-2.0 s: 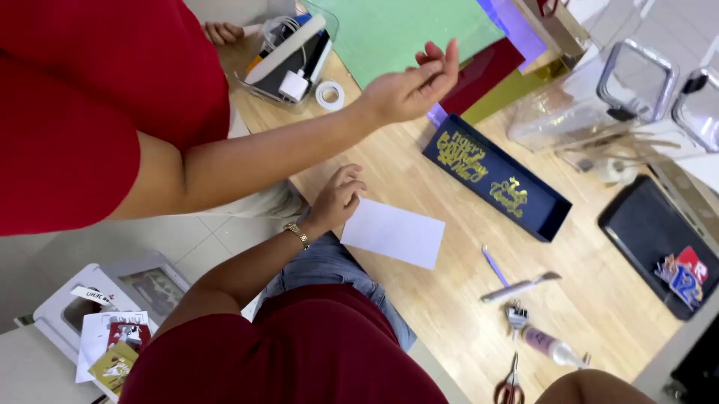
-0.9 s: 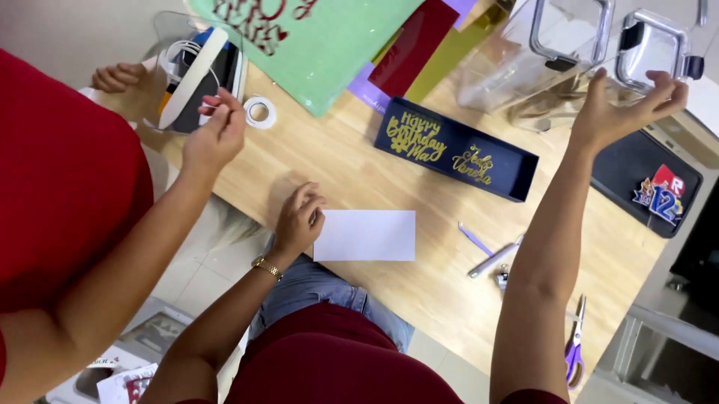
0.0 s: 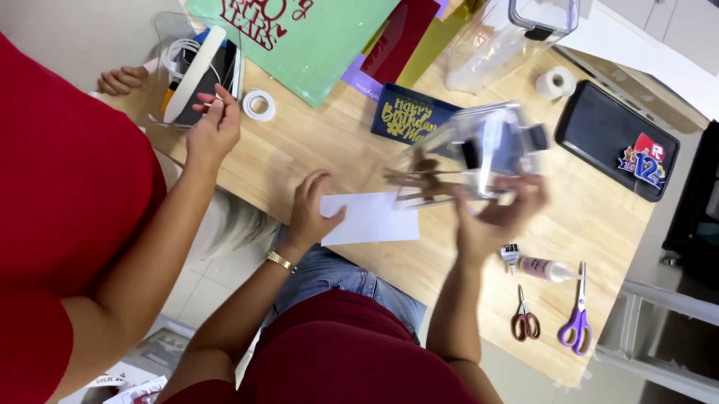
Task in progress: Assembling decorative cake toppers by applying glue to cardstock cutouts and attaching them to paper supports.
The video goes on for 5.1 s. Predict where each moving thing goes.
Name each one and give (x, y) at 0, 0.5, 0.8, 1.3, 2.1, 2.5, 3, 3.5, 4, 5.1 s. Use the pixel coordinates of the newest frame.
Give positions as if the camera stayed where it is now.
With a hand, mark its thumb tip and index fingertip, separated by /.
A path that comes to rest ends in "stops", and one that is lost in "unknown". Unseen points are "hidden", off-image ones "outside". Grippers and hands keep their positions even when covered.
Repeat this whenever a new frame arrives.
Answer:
clear container of brown sticks: (455, 157) (401, 167) (397, 161) (415, 163) (415, 163) (415, 163) (415, 163) (415, 163) (415, 163) (412, 176)
clear square lid with black latches: (502, 149) (410, 167) (429, 172) (485, 236) (439, 247) (438, 248) (436, 253) (433, 251) (476, 171) (443, 169)
thin gold topper stick: hidden hidden hidden hidden hidden hidden (436, 150) (437, 119) (349, 208) hidden
left hand: (345, 205)/(333, 176) (404, 205)/(361, 135) (404, 204)/(366, 129) (401, 209)/(375, 119) (419, 166)/(416, 165) (409, 183)/(417, 183) (456, 124)/(475, 119) (445, 82)/(468, 83) (373, 153)/(371, 157) (386, 193)/(377, 146)
right hand: (450, 178)/(506, 181) (383, 193)/(410, 200) (409, 190)/(433, 205) (530, 236)/(519, 238) (459, 241)/(468, 232) (456, 242)/(469, 233) (457, 244)/(464, 235) (457, 245)/(457, 238) (440, 198)/(443, 203) (397, 197)/(388, 186)

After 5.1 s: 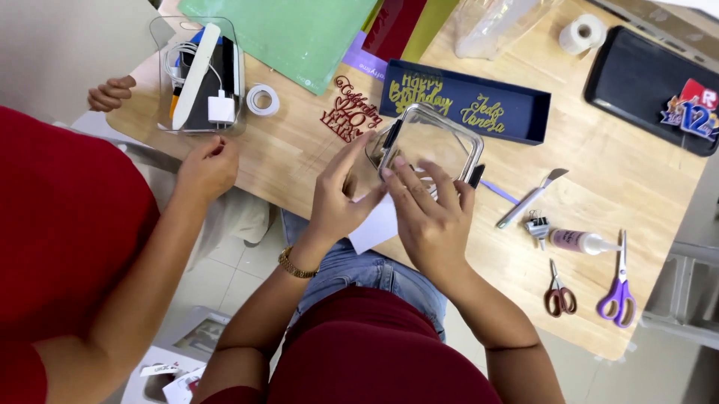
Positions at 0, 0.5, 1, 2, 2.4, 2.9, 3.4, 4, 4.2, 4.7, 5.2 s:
clear container of brown sticks: (413, 157) (415, 159) (415, 154) (414, 156) (417, 157) (418, 158) (418, 166) (655, 18) (622, 6) (582, 14) hidden
clear square lid with black latches: (433, 151) (425, 150) (425, 146) (423, 147) (424, 151) (424, 151) (423, 161) outside outside outside hidden
thin gold topper stick: hidden hidden hidden hidden hidden (339, 174) (342, 190) (326, 186) (316, 189) (364, 239) (421, 253)
left hand: (386, 178)/(372, 130) (377, 183)/(367, 141) (373, 181)/(368, 142) (399, 119)/(396, 107) (403, 124)/(404, 106) (394, 106)/(413, 102) (376, 128)/(387, 128) (338, 129)/(358, 150) (317, 129)/(331, 146) (372, 195)/(381, 207) (417, 264)/(417, 291)
right hand: (397, 183)/(385, 172) (384, 173)/(375, 167) (381, 173)/(374, 164) (385, 177)/(405, 140) (385, 182)/(404, 140) (388, 190)/(418, 166) (402, 198)/(467, 157) (641, 29)/outside (611, 6)/(692, 21) (596, 37)/(660, 58) (462, 228)/(428, 223)

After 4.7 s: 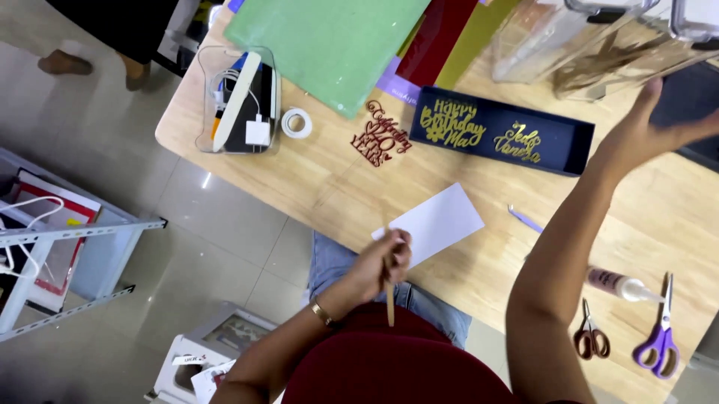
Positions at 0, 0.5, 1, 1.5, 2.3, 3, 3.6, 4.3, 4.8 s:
thin gold topper stick: (389, 275) (446, 302) (453, 340) (450, 328) (460, 321) (466, 323) (448, 299) stops
left hand: (399, 231)/(407, 244) (441, 310)/(439, 337) (447, 333)/(436, 361) (448, 326)/(431, 357) (455, 319)/(440, 351) (457, 319)/(436, 348) (446, 305)/(446, 326) (437, 283)/(431, 273) (439, 281)/(432, 265)
right hand: (653, 76)/outside (489, 287)/(455, 275) (501, 327)/(471, 332) (501, 314)/(470, 323) (505, 306)/(481, 314) (518, 313)/(489, 326) (506, 307)/(515, 304) (498, 332)/(496, 329) (505, 336)/(499, 334)

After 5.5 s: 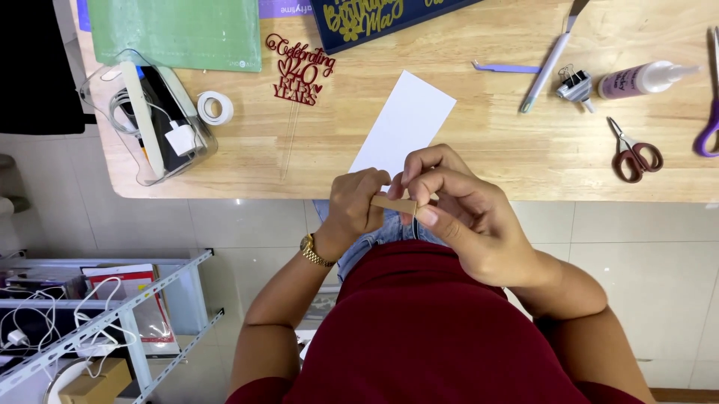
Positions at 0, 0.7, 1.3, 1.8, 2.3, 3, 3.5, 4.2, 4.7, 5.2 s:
thin gold topper stick: (384, 202) (358, 165) (394, 181) (335, 108) (305, 34) (395, 76) (351, 72) (387, 93) (451, 178) (472, 204)
brown backing paper strip: hidden (346, 126) (408, 151) (368, 159) (332, 127) (397, 146) (364, 188) (449, 171) hidden hidden
left hand: (384, 192)/(389, 184) (374, 181)/(400, 188) (388, 197)/(409, 211) (330, 131)/(366, 156) (298, 60)/(327, 95) (385, 92)/(400, 129) (346, 80)/(363, 122) (385, 122)/(402, 136) (436, 184)/(448, 209) (450, 208)/(456, 234)
right hand: (421, 210)/(415, 215) (427, 180)/(426, 175) (410, 150)/(412, 155) (397, 182)/(400, 184) (418, 230)/(425, 224) (396, 154)/(393, 149) (369, 219)/(372, 222) (454, 162)/(454, 170) (498, 132)/(478, 142) (539, 156)/(501, 172)

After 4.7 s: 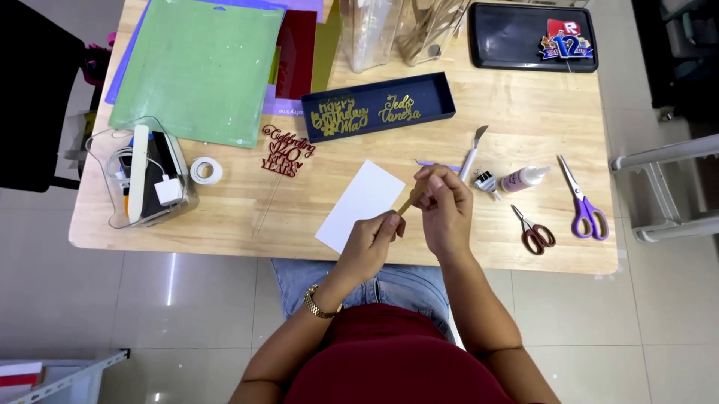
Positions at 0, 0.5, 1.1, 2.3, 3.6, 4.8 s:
thin gold topper stick: (404, 208) (420, 219) (413, 216) (411, 212) (415, 214) (409, 216)
left hand: (394, 212)/(403, 236) (404, 224)/(409, 252) (400, 219)/(405, 247) (403, 216)/(405, 240) (403, 221)/(405, 246) (397, 219)/(401, 255)
right hand: (434, 174)/(422, 181) (458, 179)/(437, 193) (453, 183)/(433, 198) (458, 179)/(432, 196) (451, 183)/(433, 197) (448, 177)/(424, 197)

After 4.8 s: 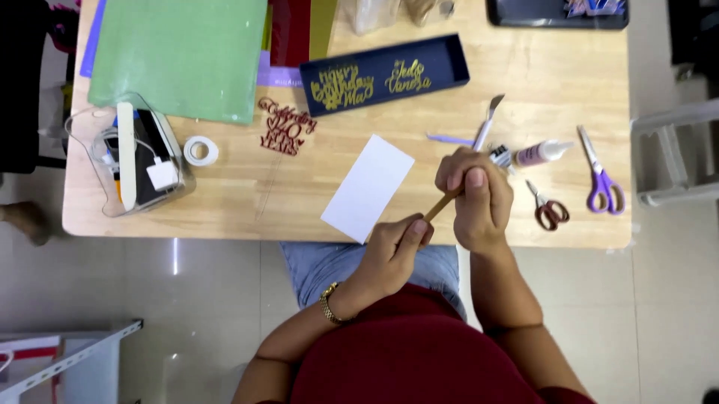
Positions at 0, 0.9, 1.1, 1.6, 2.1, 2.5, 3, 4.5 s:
thin gold topper stick: (434, 211) (422, 226) (418, 216) (376, 221) (326, 226) (332, 225) (342, 224) (333, 206)
left hand: (419, 214)/(423, 251) (406, 226)/(413, 253) (403, 221)/(408, 245) (357, 192)/(372, 195) (307, 295)/(342, 245) (329, 335)/(336, 262) (358, 331)/(338, 256) (363, 328)/(332, 251)
right hand: (481, 171)/(451, 191) (467, 203)/(442, 223) (453, 200)/(442, 217) (367, 235)/(378, 206) (354, 282)/(363, 252) (357, 301)/(352, 299) (384, 295)/(375, 290) (363, 296)/(354, 284)

